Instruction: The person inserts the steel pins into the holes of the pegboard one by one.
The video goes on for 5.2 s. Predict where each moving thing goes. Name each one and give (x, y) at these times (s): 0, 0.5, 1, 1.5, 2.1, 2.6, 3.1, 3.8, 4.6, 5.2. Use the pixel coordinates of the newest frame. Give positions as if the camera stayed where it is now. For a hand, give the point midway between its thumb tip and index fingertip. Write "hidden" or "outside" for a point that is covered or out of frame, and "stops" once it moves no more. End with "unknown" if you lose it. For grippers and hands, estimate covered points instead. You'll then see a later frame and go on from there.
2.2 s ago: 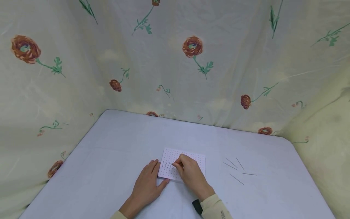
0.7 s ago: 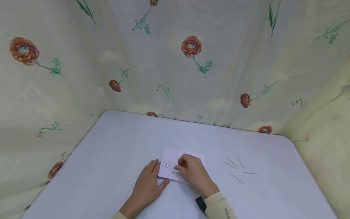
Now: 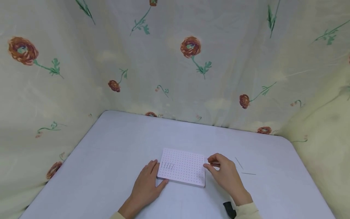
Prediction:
thin steel pin: (236, 179) (236, 179) (236, 179) (236, 179) (236, 179) (236, 179) (236, 179) (236, 179) (238, 173) (239, 172)
right hand: (208, 160) (224, 165) (236, 170) (240, 175) (238, 175) (238, 175) (239, 176) (240, 176) (243, 169) (243, 169)

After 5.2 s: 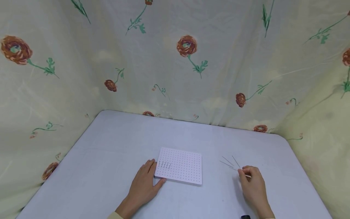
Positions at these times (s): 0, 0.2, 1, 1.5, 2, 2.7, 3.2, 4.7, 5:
thin steel pin: (235, 170) (234, 170) (231, 172) (218, 169) (204, 167) (185, 162) (176, 162) (172, 165) (171, 165)
right hand: (240, 167) (238, 167) (234, 165) (221, 162) (207, 160) (189, 155) (181, 156) (175, 160) (175, 161)

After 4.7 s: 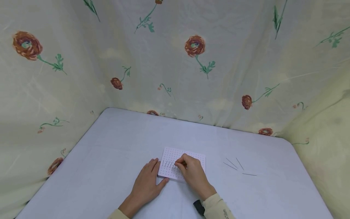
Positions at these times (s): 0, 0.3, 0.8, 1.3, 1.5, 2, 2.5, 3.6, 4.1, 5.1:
right hand: (180, 161) (179, 161) (178, 162) (178, 163) (179, 163) (181, 163) (192, 161) (237, 162) (248, 166) (250, 169)

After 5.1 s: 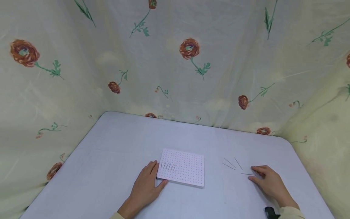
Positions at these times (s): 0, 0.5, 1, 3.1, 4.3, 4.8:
thin steel pin: (248, 174) (248, 174) (247, 174) (243, 168) (233, 162) (218, 160)
right hand: (248, 168) (249, 169) (248, 172) (245, 165) (236, 157) (222, 154)

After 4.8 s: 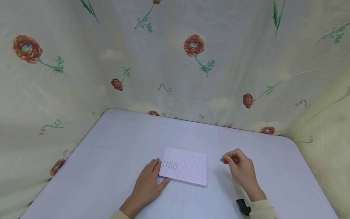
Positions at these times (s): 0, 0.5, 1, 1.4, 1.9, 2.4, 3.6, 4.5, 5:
thin steel pin: (222, 160) (207, 157) (192, 158) (187, 159) (181, 162) (180, 165) stops
right hand: (225, 154) (209, 153) (196, 154) (190, 155) (185, 158) (183, 161) (181, 163) (181, 163) (191, 161)

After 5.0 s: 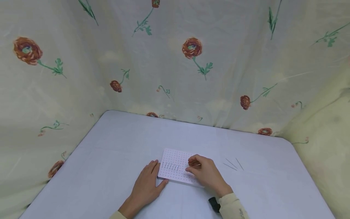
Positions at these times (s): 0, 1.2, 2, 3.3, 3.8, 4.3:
right hand: (190, 162) (239, 158) (242, 160) (241, 162) stops

